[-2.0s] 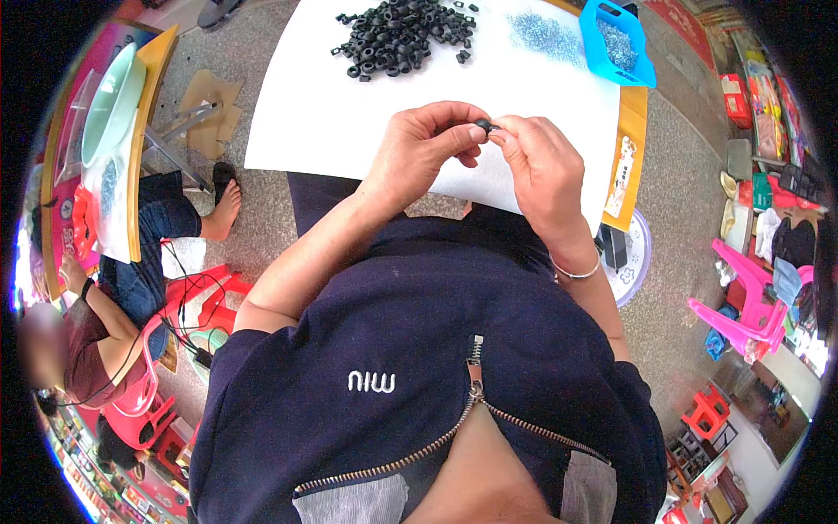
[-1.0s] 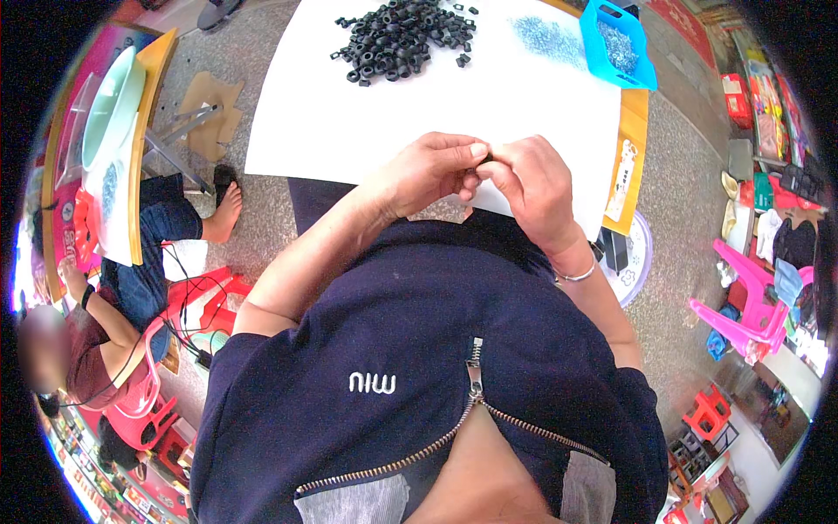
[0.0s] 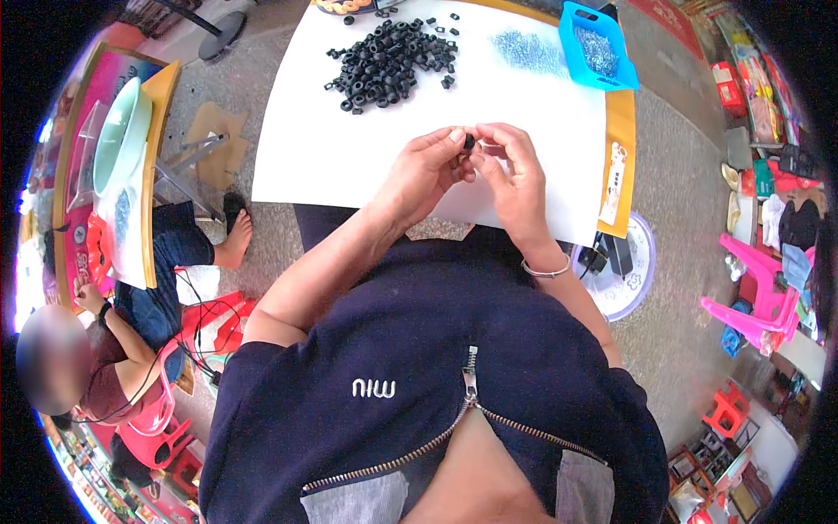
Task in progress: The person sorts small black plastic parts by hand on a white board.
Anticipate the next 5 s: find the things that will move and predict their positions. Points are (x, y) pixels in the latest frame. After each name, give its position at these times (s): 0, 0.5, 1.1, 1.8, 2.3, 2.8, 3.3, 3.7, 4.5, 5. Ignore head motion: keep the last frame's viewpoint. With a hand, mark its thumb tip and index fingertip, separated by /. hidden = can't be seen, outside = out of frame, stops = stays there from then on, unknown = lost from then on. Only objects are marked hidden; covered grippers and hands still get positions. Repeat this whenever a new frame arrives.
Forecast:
black plastic barrel housing: (469, 140) (475, 142) (514, 141) hidden hidden hidden hidden hidden hidden (625, 123)
left hand: (456, 131)/(479, 136) (463, 135)/(489, 138) (500, 131)/(510, 137) (605, 141)/(603, 129) (610, 116)/(600, 117) (594, 128)/(588, 126) (668, 154)/(667, 134) (652, 167)/(652, 139) (585, 128)/(586, 113) (580, 128)/(583, 118)
right hand: (480, 155)/(482, 129) (490, 153)/(490, 132) (522, 152)/(522, 136) (627, 134)/(628, 128) (617, 134)/(621, 129) (617, 132)/(625, 133) (616, 140)/(618, 126) (613, 149)/(617, 131) (614, 125)/(618, 122) (620, 121)/(621, 122)

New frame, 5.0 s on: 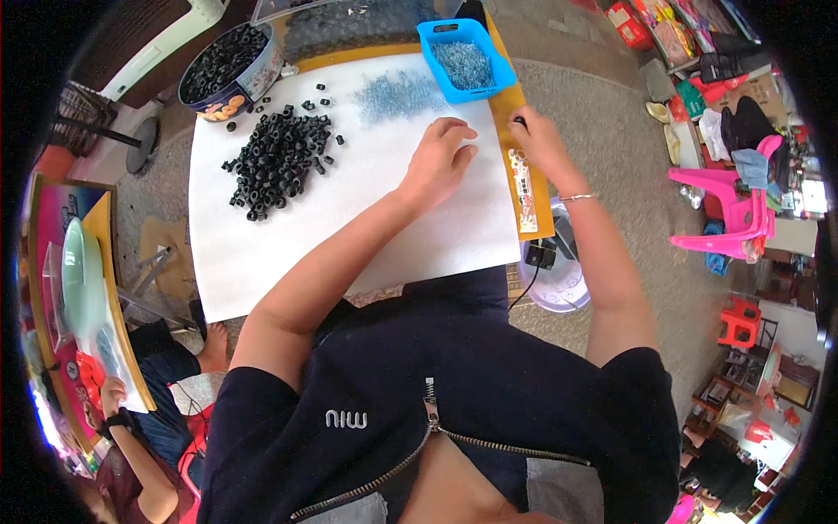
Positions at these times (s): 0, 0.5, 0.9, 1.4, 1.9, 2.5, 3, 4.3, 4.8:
black plastic barrel housing: (520, 121) (427, 167) (398, 183) (397, 184) (381, 203) (336, 200) (311, 199) (336, 225) (341, 226)
small black plastic plunger: hidden hidden (373, 197) (357, 194) (334, 171) stops
small black plastic plunger: hidden (330, 158) (330, 158) (330, 158) (330, 158) (330, 158) (330, 158) (349, 218) (351, 221)
left hand: (471, 149)/(472, 137) (420, 167)/(423, 163) (380, 188)/(390, 190) (363, 185)/(362, 177) (377, 215)/(378, 199) (327, 205)/(332, 190) (300, 209)/(309, 187) (320, 231)/(335, 208) (327, 233)/(340, 213)
right hand: (513, 121)/(516, 120) (433, 168)/(425, 167) (394, 191)/(392, 182) (406, 177)/(386, 179) (392, 195)/(386, 201) (385, 157)/(385, 155) (354, 147)/(353, 141) (361, 224)/(347, 211) (362, 227)/(350, 217)

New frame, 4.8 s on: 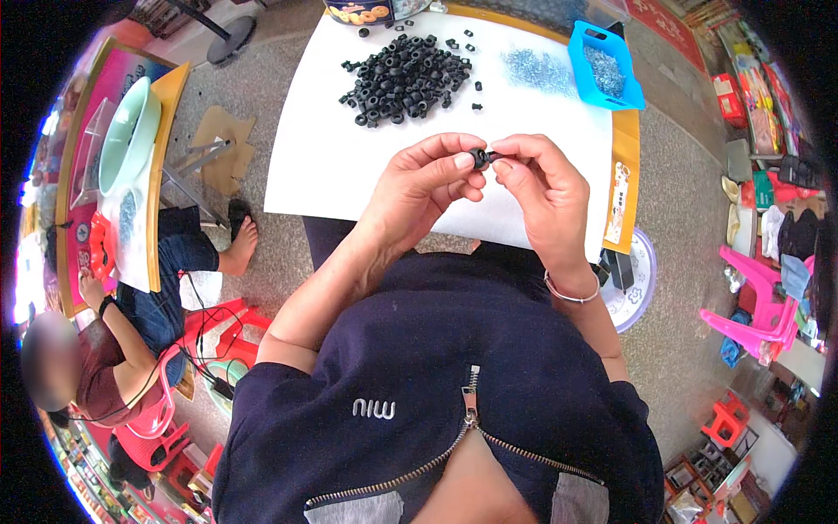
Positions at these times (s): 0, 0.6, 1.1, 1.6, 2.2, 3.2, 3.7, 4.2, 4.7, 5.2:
black plastic barrel housing: (479, 157) (482, 161) (476, 164) (472, 181) hidden hidden hidden (481, 159) (485, 160) (490, 162)
left hand: (466, 156)/(480, 145) (467, 159)/(481, 147) (467, 165)/(477, 152) (467, 180)/(476, 173) (480, 179)/(492, 182) (499, 164)/(509, 171) (503, 176)/(511, 174) (465, 142)/(495, 154) (466, 145)/(496, 154) (477, 151)/(499, 152)
right hand: (503, 166)/(496, 151) (504, 166)/(498, 153) (498, 169)/(492, 155) (487, 188)/(480, 175) (491, 170)/(490, 150) (515, 132)/(490, 137) (515, 146)/(488, 165) (498, 163)/(501, 145) (489, 172)/(491, 150) (498, 168)/(492, 151)

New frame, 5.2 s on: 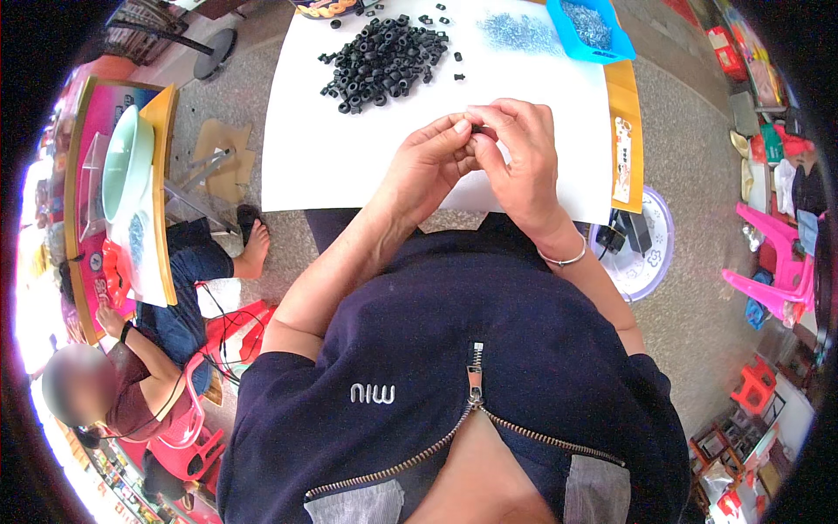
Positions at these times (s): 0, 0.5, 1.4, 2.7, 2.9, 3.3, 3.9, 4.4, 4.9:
black plastic barrel housing: (475, 130) (470, 131) (468, 127) (455, 114) (456, 114) (458, 120) (457, 124) stops
small black plastic plunger: hidden (492, 116) (488, 122) (476, 103) (475, 105) (470, 114) (470, 117) (468, 124) (466, 131)
left hand: (460, 120)/(484, 118) (457, 123)/(479, 118) (452, 126)/(474, 113) (434, 111)/(462, 105) (433, 112)/(460, 106) (438, 116)/(460, 109) (443, 124)/(456, 111) (441, 124)/(456, 114) (449, 129)/(459, 118)
right hand: (484, 134)/(475, 118) (496, 126)/(492, 108) (497, 131)/(491, 111) (488, 112)/(479, 94) (486, 114)/(478, 95) (482, 120)/(469, 105) (481, 122)/(468, 108) unknown

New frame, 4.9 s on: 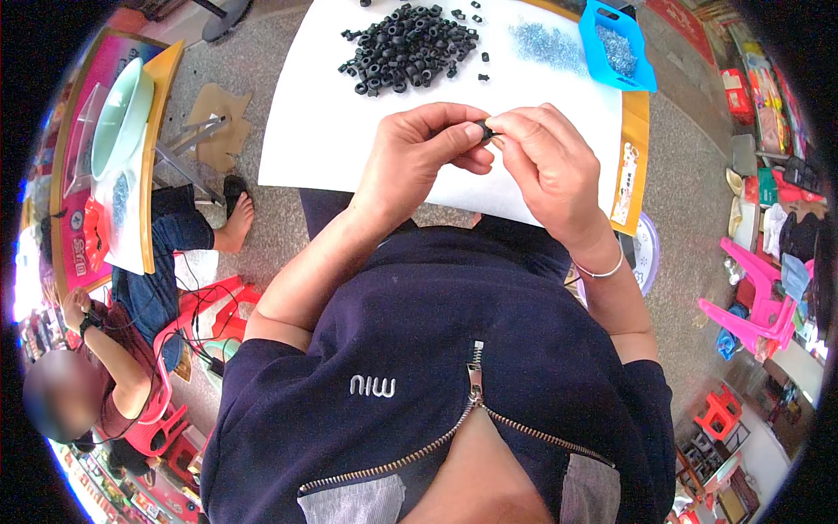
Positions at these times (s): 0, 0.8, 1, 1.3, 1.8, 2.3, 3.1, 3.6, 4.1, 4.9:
black plastic barrel housing: (483, 131) (484, 134) (480, 133) (484, 133) hidden hidden outside hidden hidden hidden
left hand: (476, 128)/(485, 120) (476, 135)/(487, 123) (472, 132)/(484, 120) (475, 131)/(487, 123) (479, 137)/(491, 137) (499, 151)/(513, 160) (430, 83)/(463, 97) (417, 90)/(447, 93) (413, 88)/(438, 85) (428, 101)/(443, 91)
right hand: (507, 139)/(499, 125) (505, 140)/(498, 128) (500, 138)/(495, 126) (493, 144)/(491, 129) (487, 153)/(485, 137) (499, 133)/(487, 140) outside (444, 34)/(445, 22) (446, 63)/(445, 57) (510, 63)/(511, 57)

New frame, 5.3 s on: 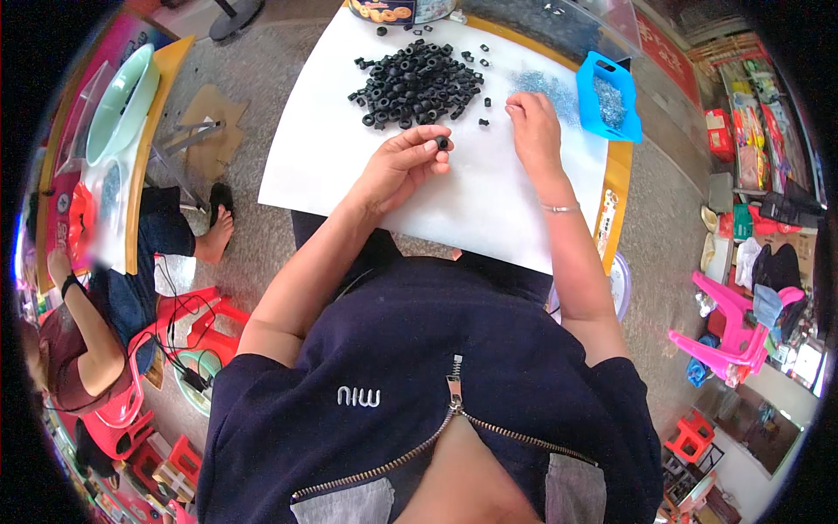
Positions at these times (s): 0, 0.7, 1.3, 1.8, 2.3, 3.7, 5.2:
black plastic barrel housing: (441, 141) (446, 145) (437, 138) (438, 139) (439, 139) (452, 127) (471, 159)
small black plastic plunger: hidden hidden hidden (463, 115) (473, 133) (490, 117) (481, 164)
left hand: (432, 140)/(447, 131) (438, 146)/(450, 139) (427, 137)/(441, 129) (429, 138)/(444, 130) (428, 136)/(442, 128) (436, 124)/(453, 116) (456, 151)/(468, 143)
right hand: (508, 108)/(510, 103) (451, 149)/(458, 149) (494, 119)/(495, 114) (464, 123)/(464, 112) (481, 135)/(471, 124) (504, 122)/(491, 111) (493, 166)/(486, 152)

